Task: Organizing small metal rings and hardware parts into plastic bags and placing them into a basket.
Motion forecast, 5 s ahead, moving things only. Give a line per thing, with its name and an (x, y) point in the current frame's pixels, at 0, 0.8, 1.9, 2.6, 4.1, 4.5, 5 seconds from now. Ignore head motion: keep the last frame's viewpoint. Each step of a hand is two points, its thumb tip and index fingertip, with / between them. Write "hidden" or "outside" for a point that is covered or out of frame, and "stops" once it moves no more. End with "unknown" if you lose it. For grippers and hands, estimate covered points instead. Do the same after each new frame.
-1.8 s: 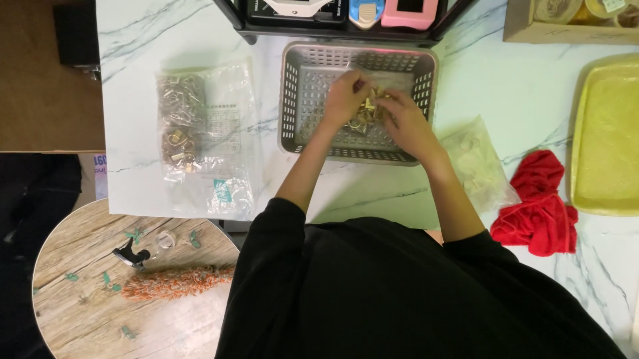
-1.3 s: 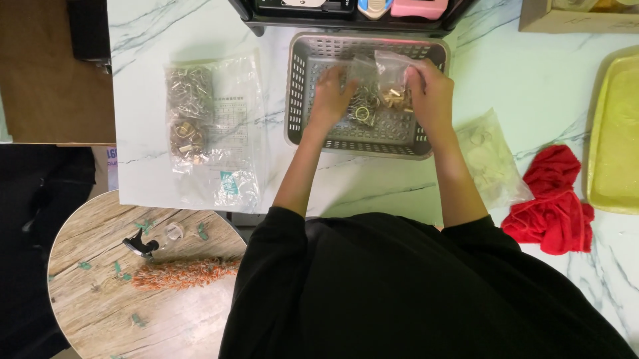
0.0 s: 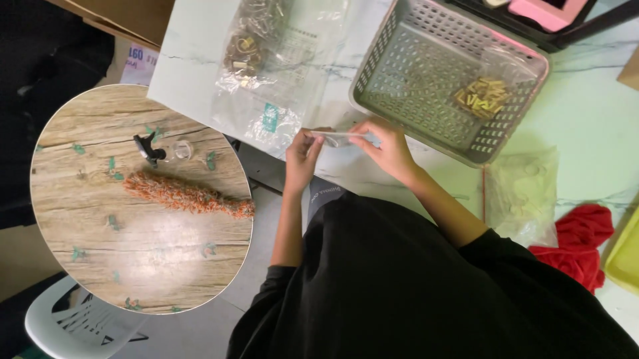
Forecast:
small clear bag of silver rings: (337, 139) (334, 139) (324, 137) (332, 144) (311, 98) (310, 92) (250, 105)
large clear zip bag with teal label: (280, 65) (280, 65) (280, 65) (280, 65) (273, 70) stops
left hand: (322, 138)/(322, 138) (328, 142)/(324, 136) (320, 145)/(315, 122) (332, 155)/(329, 128) (276, 130)/(269, 117) (267, 134)/(263, 116) (285, 143)/(279, 113)
right hand: (354, 141)/(356, 136) (343, 139)/(341, 133) (341, 148)/(329, 131) (346, 144)/(331, 132) (310, 102)/(314, 89) (311, 94)/(314, 81) (259, 102)/(255, 90)

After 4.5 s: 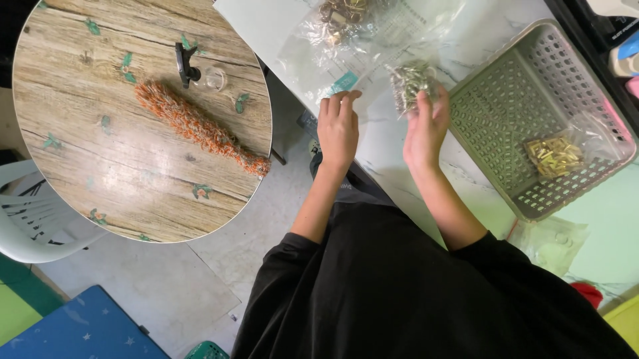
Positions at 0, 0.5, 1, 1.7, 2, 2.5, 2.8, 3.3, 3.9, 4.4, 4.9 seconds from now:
small clear bag of silver rings: (411, 86) (331, 65) (322, 65) (313, 52) (350, 53) stops
small clear bag of gold metal parts: (561, 153) (561, 153) (561, 153) (561, 153) (561, 153) (561, 153) (561, 153) (549, 167) (497, 166) (410, 150) (409, 153)
large clear zip bag with teal label: (367, 42) (371, 37) (382, 42) (378, 40) (384, 36) (391, 37) stops
left hand: (347, 111)/(356, 91) (361, 129)/(378, 97) (363, 136)/(355, 115) (361, 143)/(362, 140) (366, 115)/(365, 106) (416, 105)/(412, 69) (516, 153)/(537, 141) (565, 174)/(573, 151) (561, 185)/(565, 172) (429, 167)/(434, 150) (416, 155)/(413, 149)
right hand: (422, 92)/(427, 78) (350, 69)/(348, 51) (327, 94)/(339, 53) (320, 81)/(307, 46) (349, 90)/(343, 48) (418, 154)/(416, 129) (543, 159)/(556, 145) (615, 190)/outside (562, 203)/(575, 193) (449, 177)/(453, 167) (443, 163)/(447, 166)

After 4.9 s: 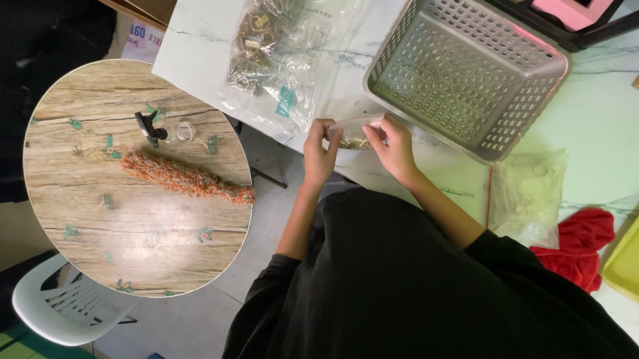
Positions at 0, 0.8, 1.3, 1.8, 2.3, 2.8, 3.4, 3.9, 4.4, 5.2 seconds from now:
small clear bag of gold metal parts: (353, 136) (348, 149) (340, 110) (268, 88) (231, 93) (219, 96) hidden hidden (147, 22) (147, 22)
large clear zip bag with teal label: (292, 50) (292, 50) (294, 49) (296, 48) (307, 46) (307, 50) (311, 55) (315, 57) (304, 49) (303, 36)
left hand: (340, 131)/(333, 127) (334, 132)/(331, 121) (307, 111)/(300, 94) (309, 111)/(303, 101) (319, 121)/(319, 108) (320, 124)/(317, 114) (292, 94)/(249, 68) (298, 101)/(253, 71) (307, 66)/(263, 30) (257, 73)/(231, 54)
right hand: (365, 129)/(370, 130) (353, 155)/(345, 140) (346, 119)/(354, 102) (300, 92)/(297, 77) (278, 88)/(274, 83) (275, 112)/(271, 90) (277, 83)/(254, 75) (316, 63)/(288, 43) (299, 45)/(268, 40) (286, 85)/(251, 63)

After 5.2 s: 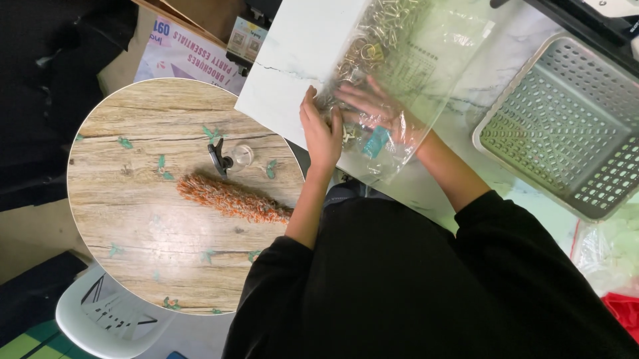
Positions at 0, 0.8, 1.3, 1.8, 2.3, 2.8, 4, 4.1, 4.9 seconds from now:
small clear bag of gold metal parts: (349, 130) (349, 130) (335, 137) (326, 134) (320, 130) (330, 101) stops
large clear zip bag with teal label: (401, 82) (400, 81) (402, 87) (399, 88) (396, 89) (394, 90) (401, 80) (399, 78) (399, 69)
left hand: (335, 109)/(310, 88) (337, 113)/(315, 93) (369, 155)/(317, 120) (385, 180)/(371, 162) (391, 174)/(389, 170) (357, 142)/(355, 130) (378, 168)/(381, 161) (378, 166)/(381, 160) (476, 44)/(484, 37)
right hand: (366, 124)/(335, 103) (357, 125)/(338, 95) (354, 133)/(347, 113) (358, 149)/(339, 137) (336, 140)/(319, 125) (364, 135)/(337, 130) (389, 162)/(391, 161) (387, 161)/(394, 156) (493, 23)/(491, 23)

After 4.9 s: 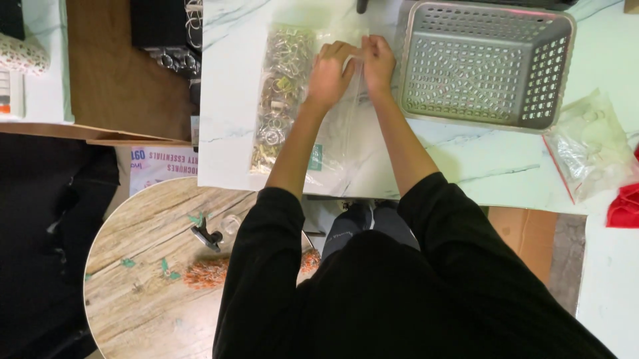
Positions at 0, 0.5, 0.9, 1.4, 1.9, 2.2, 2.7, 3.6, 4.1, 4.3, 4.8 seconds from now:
large clear zip bag with teal label: (308, 108) (320, 113) (314, 111) (317, 109) (309, 104) stops
left hand: (353, 63)/(356, 55) (367, 38)/(367, 41) (359, 26)/(362, 29) (356, 28)/(357, 17) (330, 121)/(316, 91) (330, 119)/(313, 89) (331, 117)/(314, 89) (332, 122)/(317, 101) stops
right hand: (366, 39)/(366, 39) (370, 43)/(366, 50) (350, 123)/(348, 135) (351, 173)/(352, 182) (346, 89)/(353, 92) (347, 82)/(343, 79) (342, 79)/(356, 66) (297, 68)/(312, 36) stops

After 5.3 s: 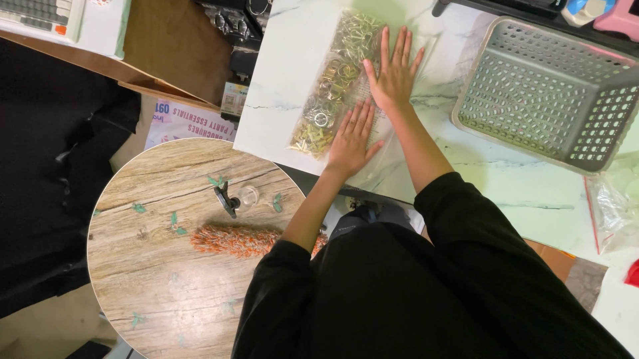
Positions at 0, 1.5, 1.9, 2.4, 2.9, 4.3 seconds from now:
small clear bag of gold metal parts: (310, 140) hidden (316, 133) (297, 133) hidden (294, 114)
large clear zip bag with teal label: (361, 96) (340, 78) (337, 75) (339, 100) (359, 122) (365, 117)
left hand: (383, 141)/(370, 105) (305, 137)/(309, 134) (295, 135)/(306, 133) (283, 125)/(289, 133) (301, 97)/(292, 80) (340, 95)/(342, 94)
right hand: (364, 58)/(387, 28) outside (349, 1)/outside (381, 49)/(381, 47) (412, 113)/(421, 109) (352, 142)/(344, 109)

